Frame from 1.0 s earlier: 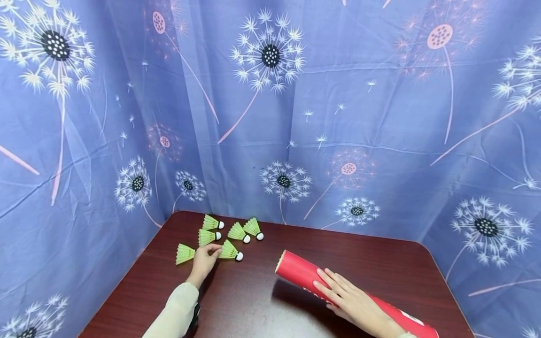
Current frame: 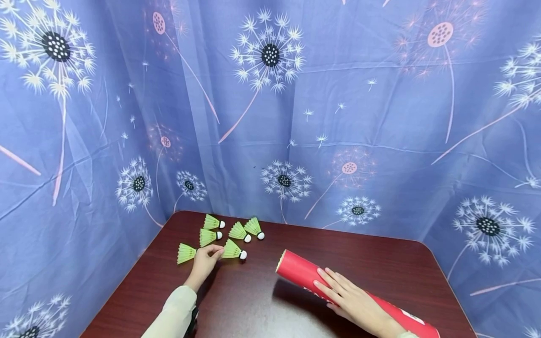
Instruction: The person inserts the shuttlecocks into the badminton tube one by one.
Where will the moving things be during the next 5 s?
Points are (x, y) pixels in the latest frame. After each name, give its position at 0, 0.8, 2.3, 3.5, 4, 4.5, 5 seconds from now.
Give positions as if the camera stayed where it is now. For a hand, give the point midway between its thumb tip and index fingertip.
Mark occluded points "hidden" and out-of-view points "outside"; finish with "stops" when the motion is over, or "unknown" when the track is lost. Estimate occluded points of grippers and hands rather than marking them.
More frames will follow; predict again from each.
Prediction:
yellow-green shuttlecock: (233, 251) (247, 248) (274, 258) (278, 262) hidden hidden hidden
left hand: (226, 250) (239, 247) (269, 260) (279, 268) (280, 270) (271, 264) (239, 251)

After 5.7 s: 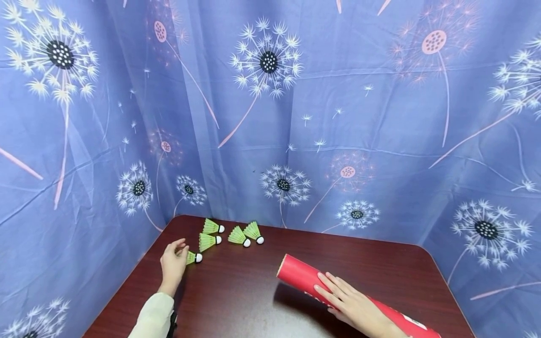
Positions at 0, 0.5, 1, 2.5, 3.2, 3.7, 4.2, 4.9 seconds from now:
yellow-green shuttlecock: (192, 257) (192, 257) (188, 258) (211, 254) (237, 253) (256, 259) (269, 264) (271, 267)
left hand: (188, 244) (178, 251) (179, 258) (204, 256) (229, 256) (249, 260) (264, 266) (270, 269)

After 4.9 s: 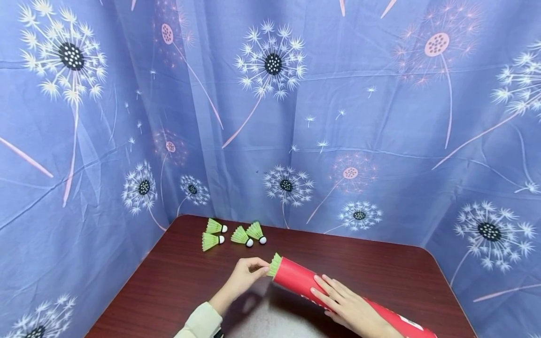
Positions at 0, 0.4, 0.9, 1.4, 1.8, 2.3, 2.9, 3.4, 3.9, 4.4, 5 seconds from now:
yellow-green shuttlecock: (211, 241) (211, 241) (211, 241) (211, 241) (211, 241) (211, 241) (213, 240) (214, 240) (212, 242) (217, 238) (236, 243)
left hand: (273, 269) (278, 275) (279, 276) (273, 271) (251, 253) (209, 238) (207, 239) (210, 242) (206, 244) (211, 241) (228, 247)

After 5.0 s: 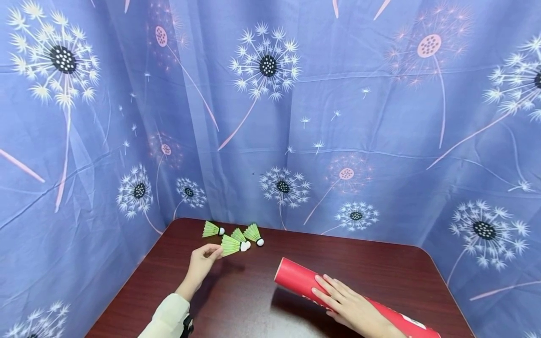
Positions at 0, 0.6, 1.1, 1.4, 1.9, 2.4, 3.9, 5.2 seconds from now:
yellow-green shuttlecock: (232, 246) (259, 258) (270, 265) (272, 267) (273, 270) (276, 269) hidden hidden
left hand: (225, 250) (250, 260) (265, 269) (270, 271) (272, 273) (277, 276) (248, 253) (234, 240)

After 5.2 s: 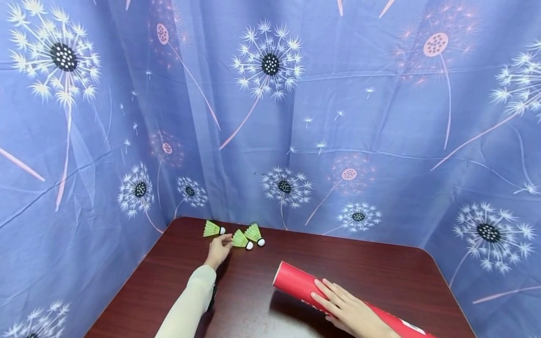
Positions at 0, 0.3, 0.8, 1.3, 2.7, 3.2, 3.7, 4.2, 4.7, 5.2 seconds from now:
yellow-green shuttlecock: (241, 240) (242, 244) (240, 246) (245, 249) (268, 266) (272, 270) (275, 272) (275, 273) (278, 273) hidden
left hand: (235, 240) (237, 244) (235, 249) (238, 252) (259, 266) (267, 272) (273, 275) (274, 277) (278, 280) (278, 280)

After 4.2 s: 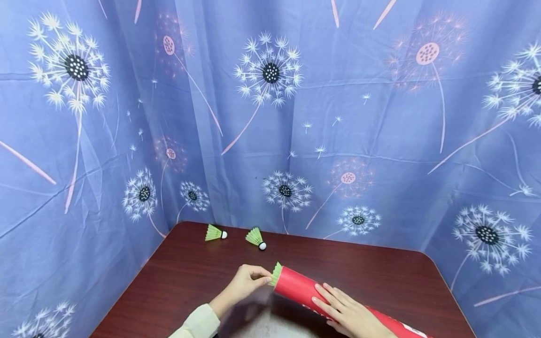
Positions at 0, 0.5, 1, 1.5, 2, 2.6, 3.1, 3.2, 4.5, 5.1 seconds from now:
left hand: (275, 279) (279, 282) (279, 281) (277, 280) (257, 258) (245, 237) (251, 234) (252, 234) (252, 246) (250, 246)

